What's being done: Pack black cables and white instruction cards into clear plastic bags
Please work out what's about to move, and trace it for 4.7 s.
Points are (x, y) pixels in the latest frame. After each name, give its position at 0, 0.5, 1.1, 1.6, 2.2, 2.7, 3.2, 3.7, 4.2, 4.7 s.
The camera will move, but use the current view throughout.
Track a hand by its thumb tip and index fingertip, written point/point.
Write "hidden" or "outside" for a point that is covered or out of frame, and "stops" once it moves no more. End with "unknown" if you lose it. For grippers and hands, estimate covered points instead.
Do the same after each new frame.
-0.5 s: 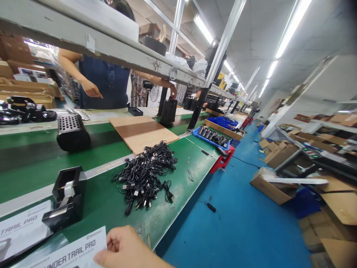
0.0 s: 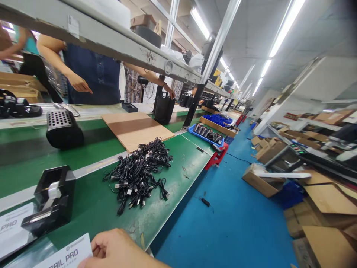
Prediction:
white instruction card: (64, 258) outside outside outside outside outside outside outside outside outside
coiled black cable: (163, 188) (163, 188) (163, 188) (163, 188) (163, 188) (163, 188) (163, 188) (167, 182) outside outside
right hand: outside (100, 250)/(102, 260) (81, 264)/outside (77, 263)/(85, 266) outside outside outside (161, 188)/(162, 192) outside outside

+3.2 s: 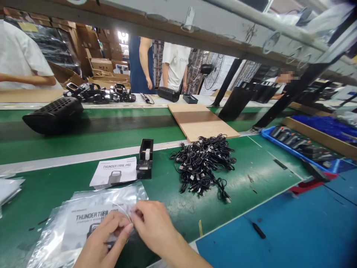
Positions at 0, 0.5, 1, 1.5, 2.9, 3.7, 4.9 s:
white instruction card: (95, 223) (108, 210) (103, 213) (92, 220) (104, 235) (117, 230) (111, 228)
clear plastic bag: (95, 225) (106, 216) (98, 222) (91, 224) (104, 231) (119, 226) (112, 223)
coiled black cable: (223, 190) (232, 183) (138, 218) (114, 225) (108, 231) (124, 230) (119, 224)
left hand: (131, 226)/(129, 234) (128, 217)/(124, 225) (124, 213)/(124, 222) (113, 213)/(117, 220) (93, 206)/(108, 206) (103, 207)/(105, 211) (100, 202)/(104, 208)
right hand: (139, 210)/(136, 215) (228, 186)/(227, 191) (144, 218)/(142, 226) (123, 216)/(118, 227) (120, 211)/(119, 200) (135, 195)/(129, 196) (138, 179)/(142, 189)

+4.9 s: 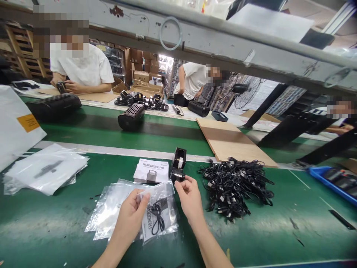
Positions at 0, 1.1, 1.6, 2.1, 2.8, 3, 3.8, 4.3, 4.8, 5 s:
white instruction card: (157, 219) (148, 234) hidden hidden hidden hidden hidden hidden hidden hidden
clear plastic bag: (158, 214) (151, 229) hidden hidden hidden hidden hidden hidden hidden hidden
coiled black cable: (157, 218) (148, 235) hidden hidden hidden hidden hidden hidden hidden hidden
white instruction card: (152, 170) (152, 170) (152, 170) (148, 169) (186, 215) (184, 216) (178, 222) (178, 220) (174, 215) (172, 216)
clear plastic bag: hidden hidden (136, 213) (136, 213) (140, 209) (141, 207) stops
left hand: (151, 192)/(150, 199) (137, 201)/(138, 202) unknown
right hand: (176, 182)/(178, 193) (168, 209)/(172, 210) (156, 202)/(155, 191) (158, 177)/(156, 179) (198, 215)/(198, 221) (197, 216)/(196, 222) (187, 223)/(187, 228) (192, 219)/(191, 229) (190, 212)/(193, 220) (188, 214)/(190, 223)

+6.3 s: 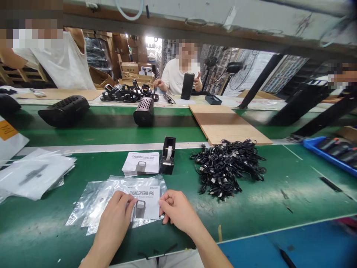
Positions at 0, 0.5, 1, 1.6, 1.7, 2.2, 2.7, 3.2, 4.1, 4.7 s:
white instruction card: (142, 203) (142, 202) (145, 203) (131, 197) (131, 197) (131, 196) (126, 200) (126, 200) (126, 202) (125, 250)
clear plastic bag: (123, 203) (122, 201) (127, 201) (133, 200) (132, 199) (132, 200) (128, 203) (127, 204) (127, 205) (128, 240)
coiled black cable: hidden hidden hidden hidden hidden (189, 175) (154, 201) (160, 213) (133, 206) (112, 258)
left hand: (134, 199)/(133, 203) (136, 201)/(134, 204) (140, 199)/(139, 203) (154, 200)/(152, 205) (154, 200)/(152, 205) (154, 199)/(153, 207) (142, 196)/(143, 201) (143, 201)/(143, 206) (140, 197)/(143, 200) (116, 222)/(138, 205)
right hand: (160, 202)/(159, 205) (160, 204)/(157, 207) (163, 200)/(164, 205) (182, 181)/(176, 180) (209, 164)/(198, 161) (191, 176)/(190, 174) (165, 205)/(159, 205) (171, 210)/(164, 214) (148, 204)/(137, 196) (121, 243)/(128, 241)

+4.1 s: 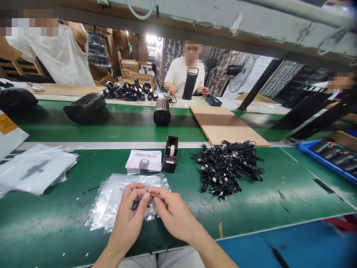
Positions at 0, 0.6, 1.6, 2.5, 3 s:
white instruction card: (133, 197) (141, 240) (152, 203) (151, 203) (147, 202)
clear plastic bag: (134, 201) (143, 231) (153, 201) (153, 198) (149, 198)
coiled black cable: (139, 202) (130, 247) (147, 209) (145, 205) (143, 205)
left hand: (147, 193)/(148, 196) (130, 215)/(147, 200) (145, 185)/(144, 177) (143, 182)/(140, 191) (138, 181)/(136, 191)
right hand: (154, 200)/(144, 192) (141, 232)/(148, 231) (167, 176)/(159, 177) (173, 158)/(173, 162) (169, 165)/(169, 175)

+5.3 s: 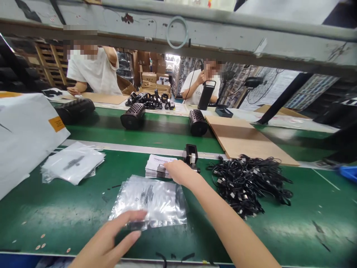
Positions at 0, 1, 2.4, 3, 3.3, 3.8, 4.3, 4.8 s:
white instruction card: (161, 165) (203, 204) (199, 223) (183, 208) (161, 195) (159, 195) (158, 195) (154, 194)
clear plastic bag: (151, 203) (158, 199) (158, 202) (158, 199) (158, 197) (157, 198) stops
coiled black cable: hidden hidden hidden hidden hidden (221, 166) (225, 165) (207, 201)
left hand: (144, 232)/(147, 211) (171, 189)/(170, 192) (175, 207)/(177, 205) (180, 206)/(179, 211) (179, 206)/(178, 210) (175, 207)/(175, 209) (175, 207)/(175, 210) (176, 211)/(171, 212)
right hand: (170, 173)/(165, 170) (213, 206)/(209, 207) (211, 223)/(208, 225) (195, 208)/(196, 210) (190, 195)/(188, 200) (226, 170)/(223, 167) (237, 164)/(229, 163) (214, 210)/(209, 194)

